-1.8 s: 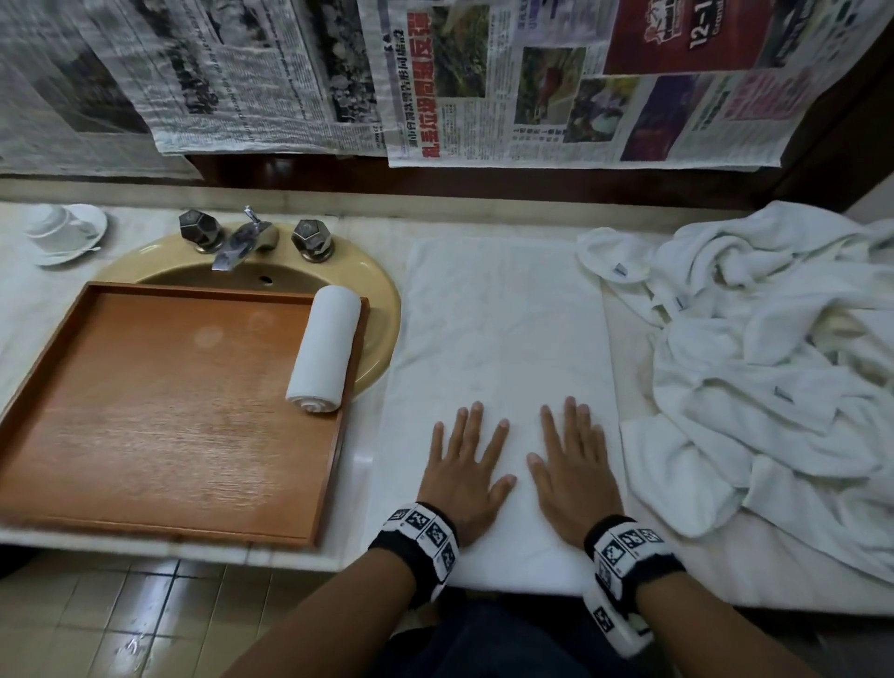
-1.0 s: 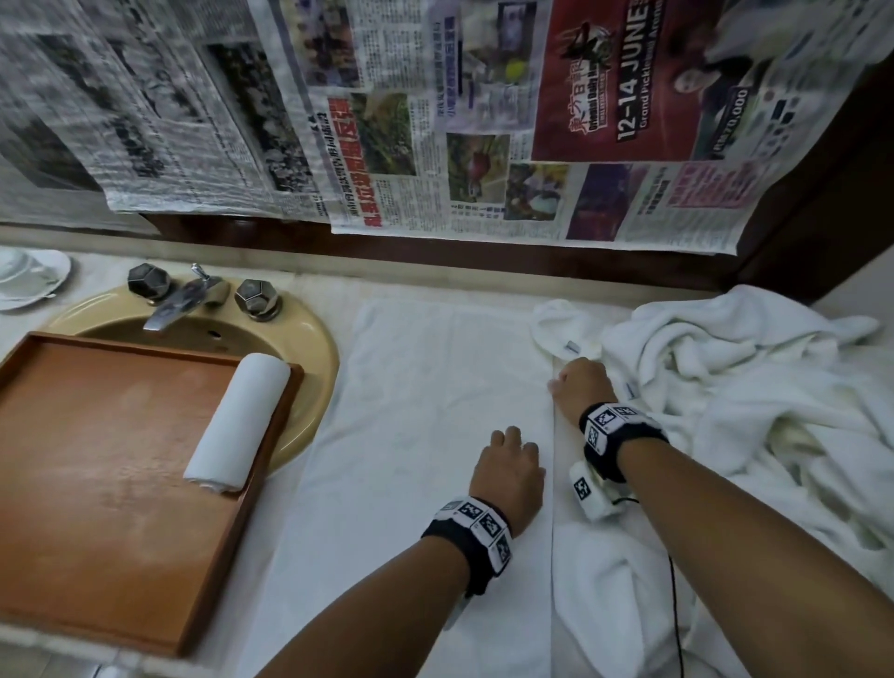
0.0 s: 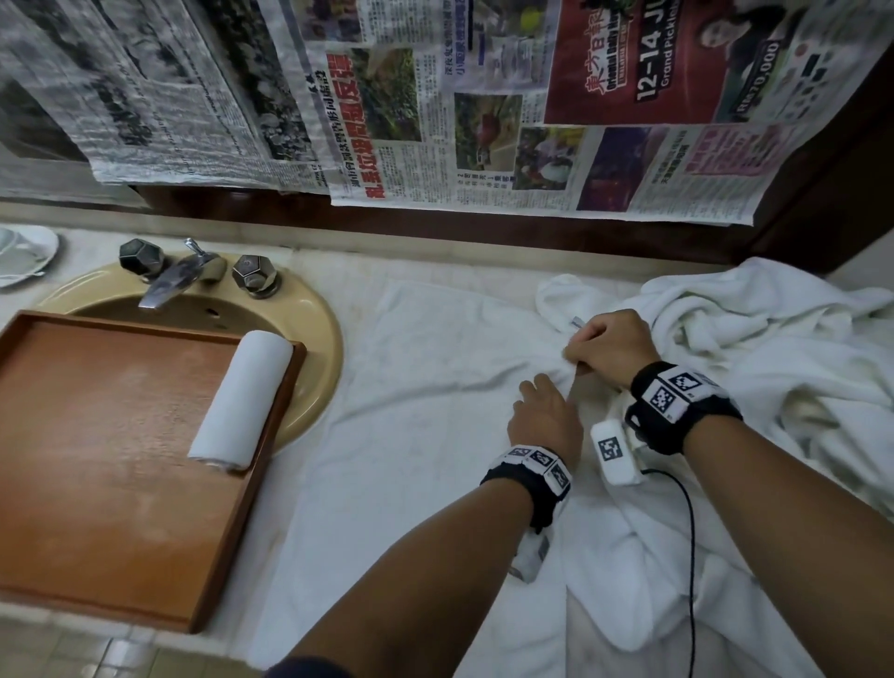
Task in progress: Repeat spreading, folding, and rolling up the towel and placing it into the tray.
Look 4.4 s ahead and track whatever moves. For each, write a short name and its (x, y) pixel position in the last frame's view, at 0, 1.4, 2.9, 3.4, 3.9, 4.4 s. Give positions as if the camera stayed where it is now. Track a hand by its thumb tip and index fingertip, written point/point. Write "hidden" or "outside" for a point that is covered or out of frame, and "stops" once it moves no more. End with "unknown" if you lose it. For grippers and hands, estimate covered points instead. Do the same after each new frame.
white hand towel: (436, 447) (418, 424) (392, 463) (384, 475) (388, 464) (409, 457)
left hand: (571, 402)/(545, 391) (381, 347)/(381, 359) (355, 446)/(350, 443) (341, 419)/(355, 445) (332, 442)/(328, 423) (417, 396)/(416, 355)
right hand: (574, 358)/(575, 352) (458, 296)/(460, 291) (394, 481)/(403, 472) (352, 474)/(360, 489) (415, 456)/(449, 413) (412, 458)/(452, 414)

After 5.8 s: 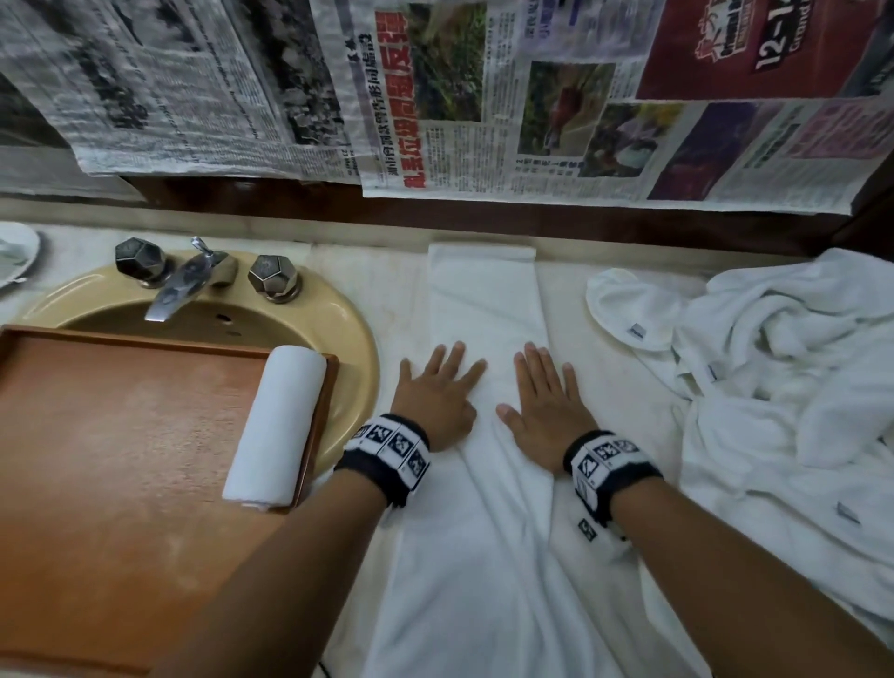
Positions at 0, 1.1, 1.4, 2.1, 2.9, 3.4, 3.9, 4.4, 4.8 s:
white hand towel: (482, 461) (493, 495) (489, 512) (465, 491) (475, 483) (483, 486) (489, 474) (494, 419) (501, 425)
left hand: (468, 403)/(480, 356) (431, 480)/(407, 473) (424, 472)/(420, 477) (432, 470)/(423, 492) (506, 433)/(508, 386) (509, 411)/(508, 367) (475, 503)/(474, 444) (483, 396)/(478, 349) (476, 384)/(464, 363)
right hand: (502, 404)/(522, 358) (555, 505)/(568, 519) (532, 511)/(542, 524) (465, 499)/(457, 471) (488, 480)/(514, 433) (496, 495)/(523, 441) (514, 516)/(532, 455) (512, 432)/(533, 420) (495, 501)/(507, 501)

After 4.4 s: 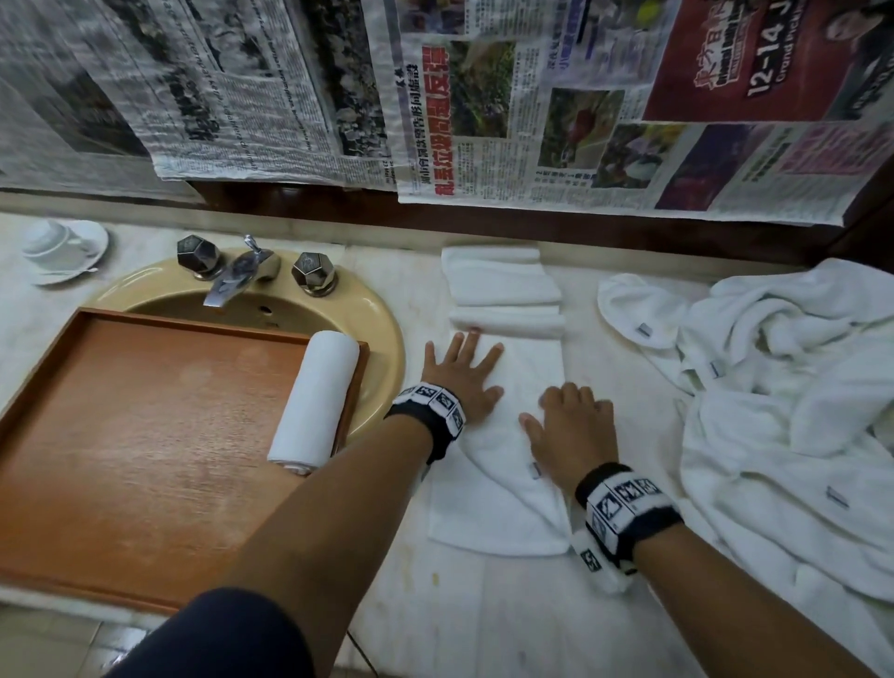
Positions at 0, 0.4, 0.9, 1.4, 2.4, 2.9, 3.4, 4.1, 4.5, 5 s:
white hand towel: (508, 405) (515, 407) (499, 413) (500, 413) (498, 420) (497, 414) (497, 411) (497, 399) (497, 396) (499, 387)
left hand: (499, 384)/(496, 343) (494, 371)/(482, 353) (459, 484)/(438, 472) (474, 493)/(480, 438) (476, 584)/(473, 547) (479, 524)/(484, 507) (482, 551)/(466, 539) (477, 489)/(475, 484) (457, 520)/(460, 515) (480, 466)/(477, 464)
right hand: (525, 415)/(545, 407) (509, 473)/(520, 473) (496, 553)/(482, 525) (502, 532)/(500, 493) (498, 586)/(504, 563) (507, 536)/(503, 530) (500, 554)/(507, 553) (507, 548)/(508, 538) (493, 494)/(496, 494) (525, 528)/(516, 518)

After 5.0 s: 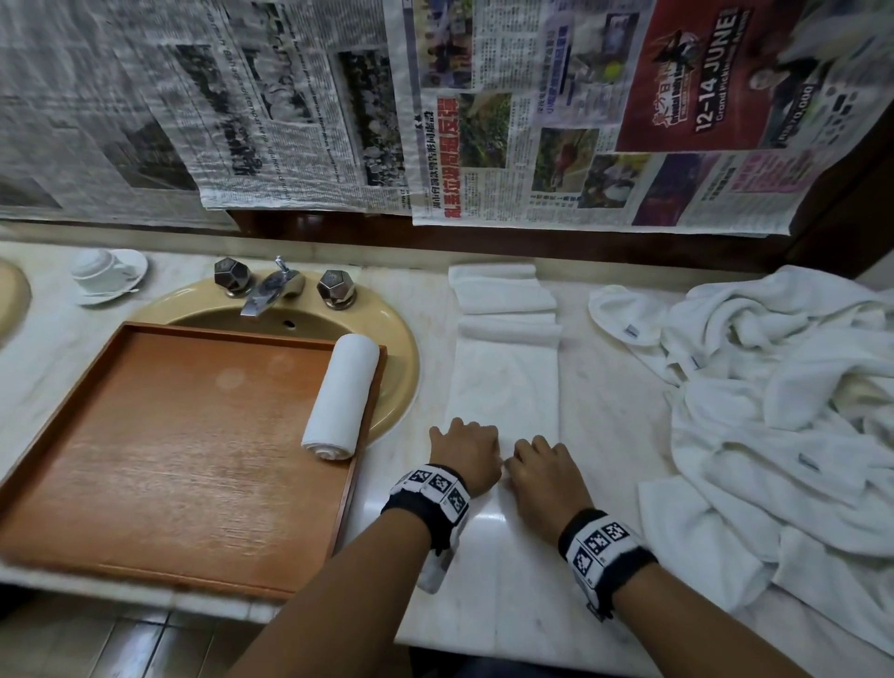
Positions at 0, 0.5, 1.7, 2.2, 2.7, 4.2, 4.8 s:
white hand towel: (506, 380) (506, 373) (506, 388) (505, 383) (505, 375) (511, 397) (511, 381)
left hand: (491, 452)/(489, 451) (475, 468)/(482, 463) (499, 482)/(494, 476) (494, 464)/(491, 458) (475, 476)/(486, 467) (484, 487)/(498, 470) (505, 430)/(504, 425)
right hand: (535, 508)/(527, 497) (509, 453)/(512, 451) (532, 511)/(523, 500) (532, 500)/(528, 493) (520, 447)/(511, 446) (519, 461)/(524, 468) (537, 472)/(523, 454)

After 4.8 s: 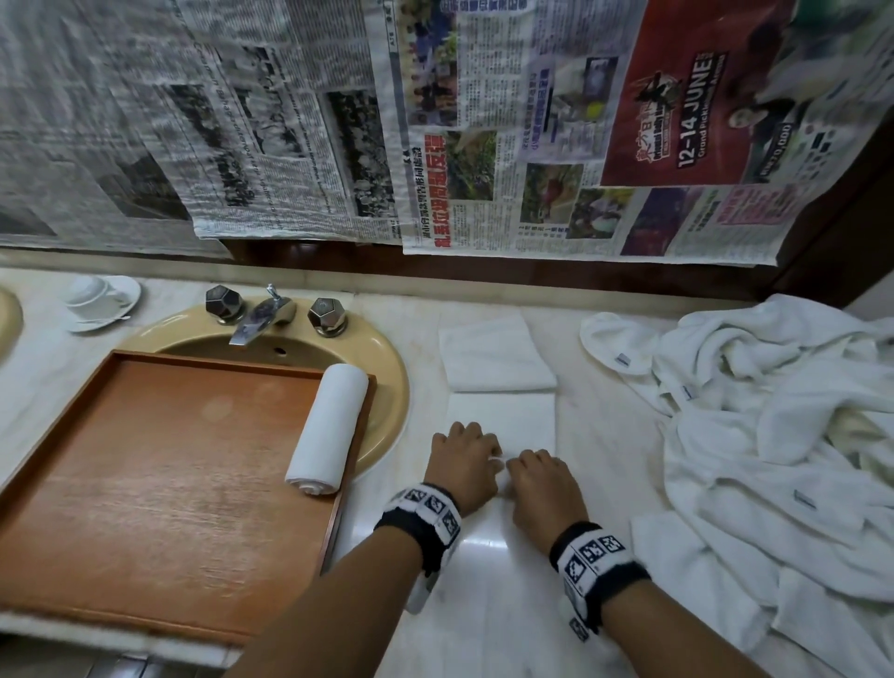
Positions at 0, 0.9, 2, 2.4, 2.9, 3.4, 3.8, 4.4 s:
white hand towel: (500, 412) (506, 398) (500, 450) (496, 454) (498, 446) (504, 428) (504, 432) (505, 452)
left hand: (494, 463)/(493, 457) (501, 423)/(493, 429) (497, 530)/(493, 507) (502, 507)/(493, 513) (506, 508)/(494, 504) (498, 452)/(492, 448) (504, 479)/(498, 476) (494, 477)/(489, 472)
right hand: (527, 508)/(512, 488) (532, 478)/(516, 454) (515, 514)/(515, 508) (514, 434)/(500, 427) (474, 387)/(486, 371) (515, 512)/(520, 485) (516, 478)/(508, 461) (527, 538)/(520, 496)

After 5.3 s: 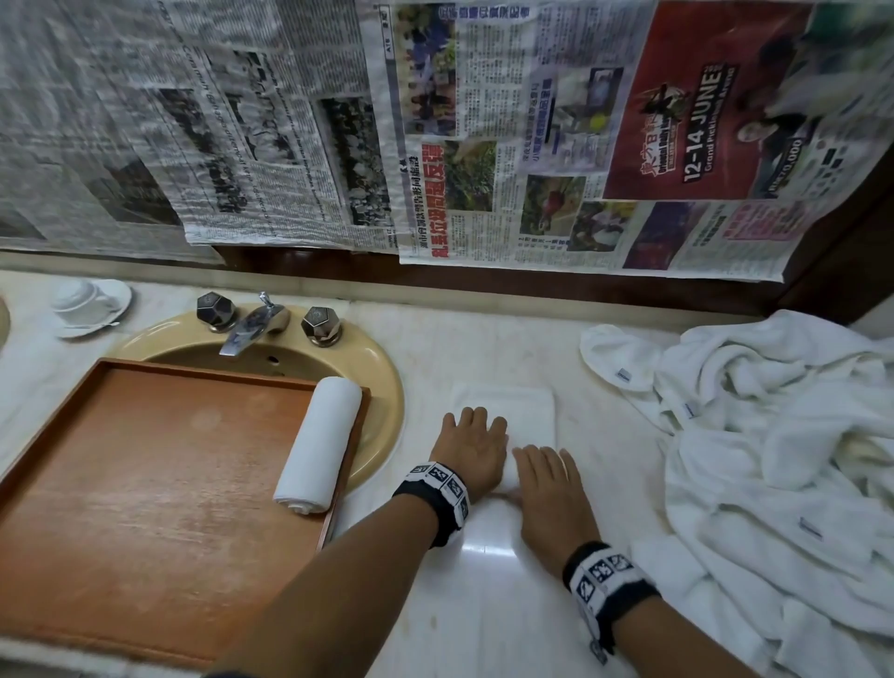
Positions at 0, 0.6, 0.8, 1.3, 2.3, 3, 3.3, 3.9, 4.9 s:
white hand towel: (511, 445) (503, 505) (508, 495) (505, 504) (482, 510) (443, 442) (361, 421) (277, 433) (283, 422)
left hand: (500, 437)/(489, 439) (494, 522)/(484, 514) (501, 477)/(488, 472) (498, 515)/(483, 502) (484, 441)/(465, 469) (449, 437)/(443, 450) (377, 424)/(362, 413) (290, 436)/(266, 414) (296, 397)/(269, 374)
right hand: (533, 512)/(521, 466) (520, 502)/(510, 496) (507, 547)/(518, 501) (501, 513)/(511, 493) (495, 540)/(496, 491) (429, 501)/(449, 445) (386, 478)/(381, 429) (387, 475)/(421, 439) (388, 475)/(419, 440)

